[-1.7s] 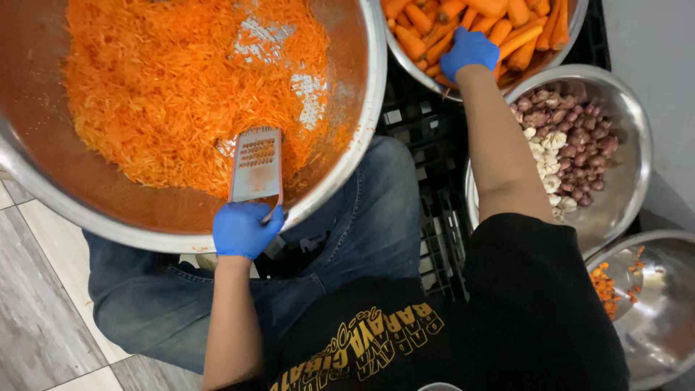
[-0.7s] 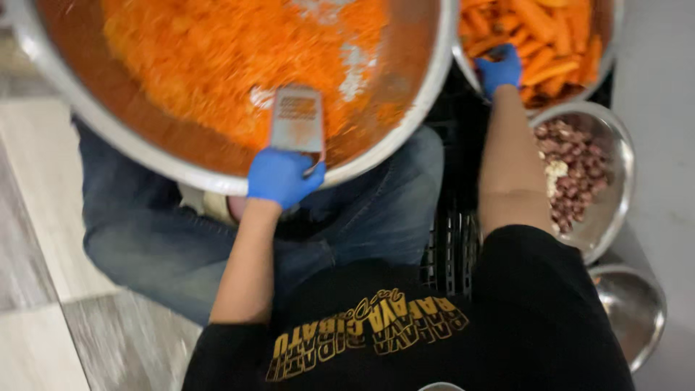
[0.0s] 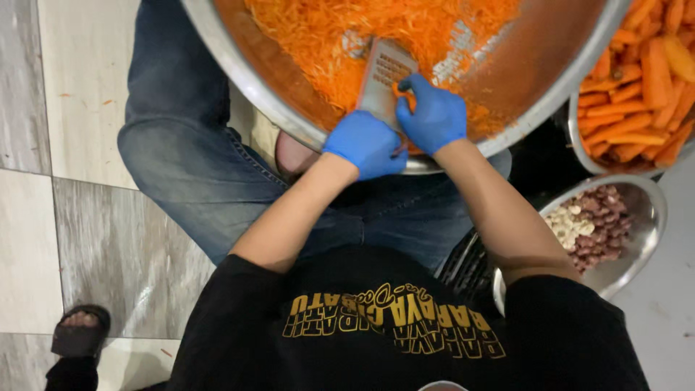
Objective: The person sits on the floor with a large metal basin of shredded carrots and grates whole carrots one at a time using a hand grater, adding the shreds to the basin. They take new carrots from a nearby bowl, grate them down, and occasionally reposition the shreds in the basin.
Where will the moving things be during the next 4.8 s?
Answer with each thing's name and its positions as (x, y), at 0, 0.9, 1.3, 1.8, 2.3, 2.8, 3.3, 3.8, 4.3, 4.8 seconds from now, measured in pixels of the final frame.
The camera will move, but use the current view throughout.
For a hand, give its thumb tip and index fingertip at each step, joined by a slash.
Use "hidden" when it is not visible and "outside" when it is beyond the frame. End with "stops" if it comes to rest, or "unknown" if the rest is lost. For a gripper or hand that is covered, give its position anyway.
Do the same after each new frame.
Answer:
flat metal hand grater: (384, 83) (391, 87) (392, 86) (392, 88) (392, 86) (393, 87) (396, 88) (399, 94) stops
small peeled carrot: (402, 92) (417, 76) (422, 98) (420, 87) (414, 77) (415, 74) hidden hidden hidden hidden
left hand: (402, 152)/(385, 152) (410, 163)/(393, 163) (411, 165)/(396, 163) (411, 165)/(396, 163) (411, 166)/(395, 163) (412, 167)/(398, 167) (416, 172)/(400, 169) stops
right hand: (401, 100)/(406, 89) (415, 80)/(422, 73) (411, 93)/(420, 89) (414, 82)/(420, 81) (411, 73)/(425, 66) (410, 74)/(423, 69) (416, 80)/(427, 79) (421, 82)/(430, 81) (417, 78)/(426, 78) (410, 86)/(421, 88)

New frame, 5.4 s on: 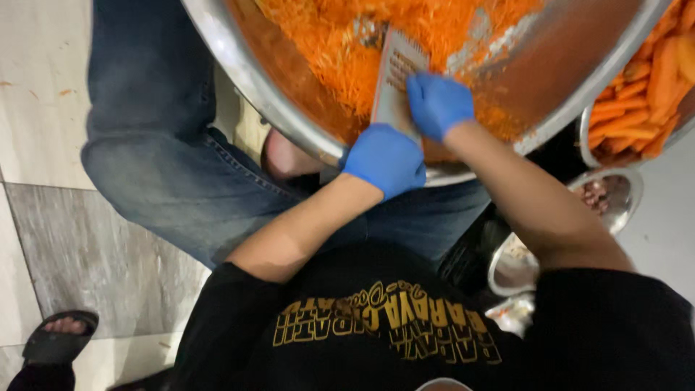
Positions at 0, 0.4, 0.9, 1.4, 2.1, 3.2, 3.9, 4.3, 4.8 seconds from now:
right hand: (408, 73)/(413, 83) (413, 81)/(417, 84) (409, 68)/(412, 73) (414, 56)/(416, 62) (416, 34)/(424, 56) (406, 83)/(414, 94) (416, 24)/(422, 42) (405, 74)/(412, 89) (400, 48)/(410, 64)

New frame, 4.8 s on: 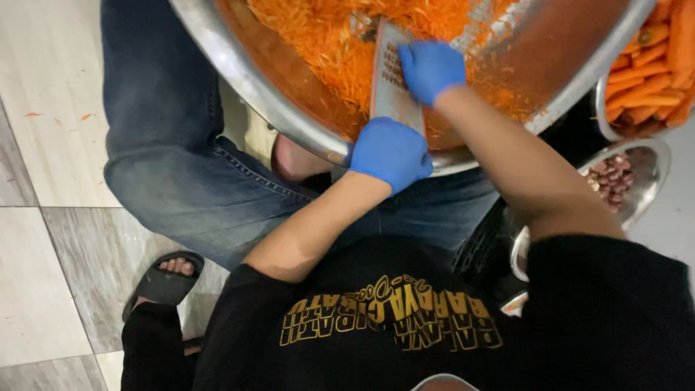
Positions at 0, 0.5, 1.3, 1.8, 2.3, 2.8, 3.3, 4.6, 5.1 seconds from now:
flat metal hand grater: (394, 74) (399, 76) (395, 69) (392, 61) (392, 56) (385, 72) (374, 72) (383, 69) (381, 75)
left hand: (423, 157)/(406, 156) (423, 158)/(407, 157) (425, 148)/(410, 144) (419, 134)/(405, 131) (407, 119)/(385, 117) (380, 127)/(354, 134) (365, 126)/(344, 133) (374, 117)/(356, 120) (373, 127)/(354, 134)
right hand: (396, 40)/(409, 55) (408, 35)/(419, 52) (399, 35)/(407, 50) (391, 5)/(410, 10) unknown

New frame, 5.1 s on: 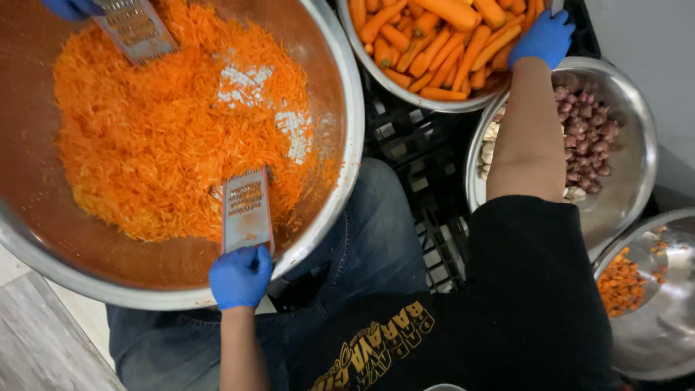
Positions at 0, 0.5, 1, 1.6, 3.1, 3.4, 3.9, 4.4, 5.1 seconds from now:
flat metal hand grater: (247, 212) (245, 211) (246, 204) (260, 195) (265, 188) (262, 191) (263, 189) (259, 191) (264, 192)
slender peeled carrot: hidden hidden hidden (287, 179) (293, 177) (278, 165) (298, 177) (277, 156) (306, 182)
short thick peeled carrot: hidden hidden (287, 137) (261, 150) stops
left hand: (264, 247)/(259, 259) (273, 241)/(268, 254) (283, 227)/(278, 237) (318, 227)/(307, 229) (323, 221)/(312, 223) (324, 223)/(313, 226) (324, 223)/(315, 227) (316, 219)/(309, 224) (323, 227)/(316, 231)
right hand: (527, 24)/outside (525, 5)/outside (309, 142)/(298, 120) (291, 179)/(281, 170) (298, 181)/(287, 172) (281, 171)/(279, 158) (306, 175)/(299, 173) (279, 169)/(276, 158) (305, 177)/(300, 176)

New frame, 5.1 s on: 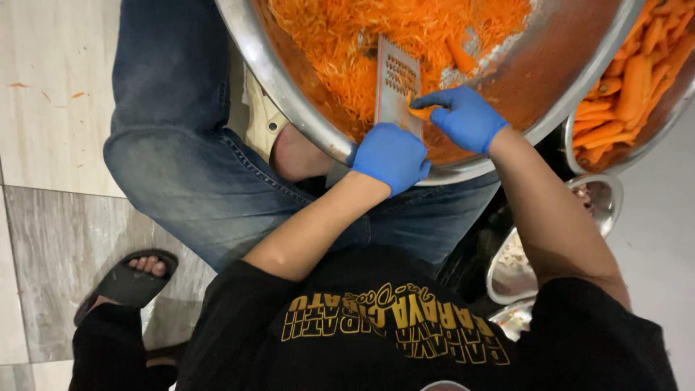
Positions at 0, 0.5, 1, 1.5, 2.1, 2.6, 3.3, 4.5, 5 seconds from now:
slender peeled carrot: (422, 110) (418, 62) (422, 72) (421, 83) (411, 124) hidden hidden hidden hidden
right hand: (432, 107)/(417, 97) (410, 70)/(414, 61) (413, 82)/(411, 74) (406, 92)/(413, 84) (408, 115)/(416, 109) (405, 95)/(412, 92) (408, 77)/(411, 75) (405, 88)/(408, 91) (401, 82)/(405, 82)

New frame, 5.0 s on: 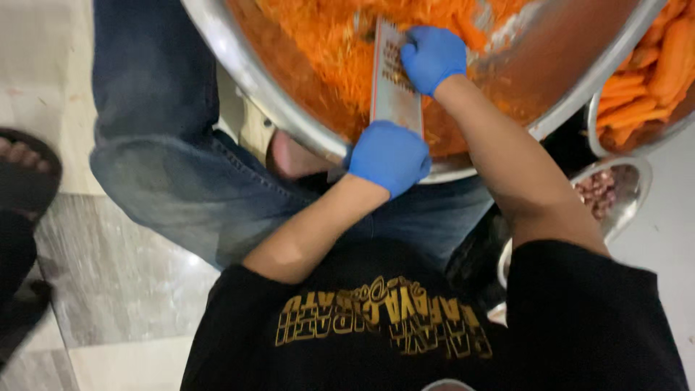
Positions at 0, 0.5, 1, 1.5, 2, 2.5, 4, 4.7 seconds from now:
flat metal hand grater: (394, 76) (396, 76) (393, 74) (384, 58) (379, 58) (386, 66) (393, 73) (393, 69)
left hand: (424, 158)/(409, 160) (423, 158)/(407, 157) (423, 158)/(405, 157) (413, 133)/(392, 132) (410, 134)/(391, 131) (416, 149)/(394, 149) (421, 152)/(397, 152) (423, 152)/(403, 150)
right hand: (406, 61)/(411, 60) (406, 50)/(407, 50) (402, 60)/(405, 61) (390, 39)/(396, 38) (375, 43)/(380, 52) (384, 50)/(392, 57) (399, 29)/(407, 42) (396, 50)/(402, 64)

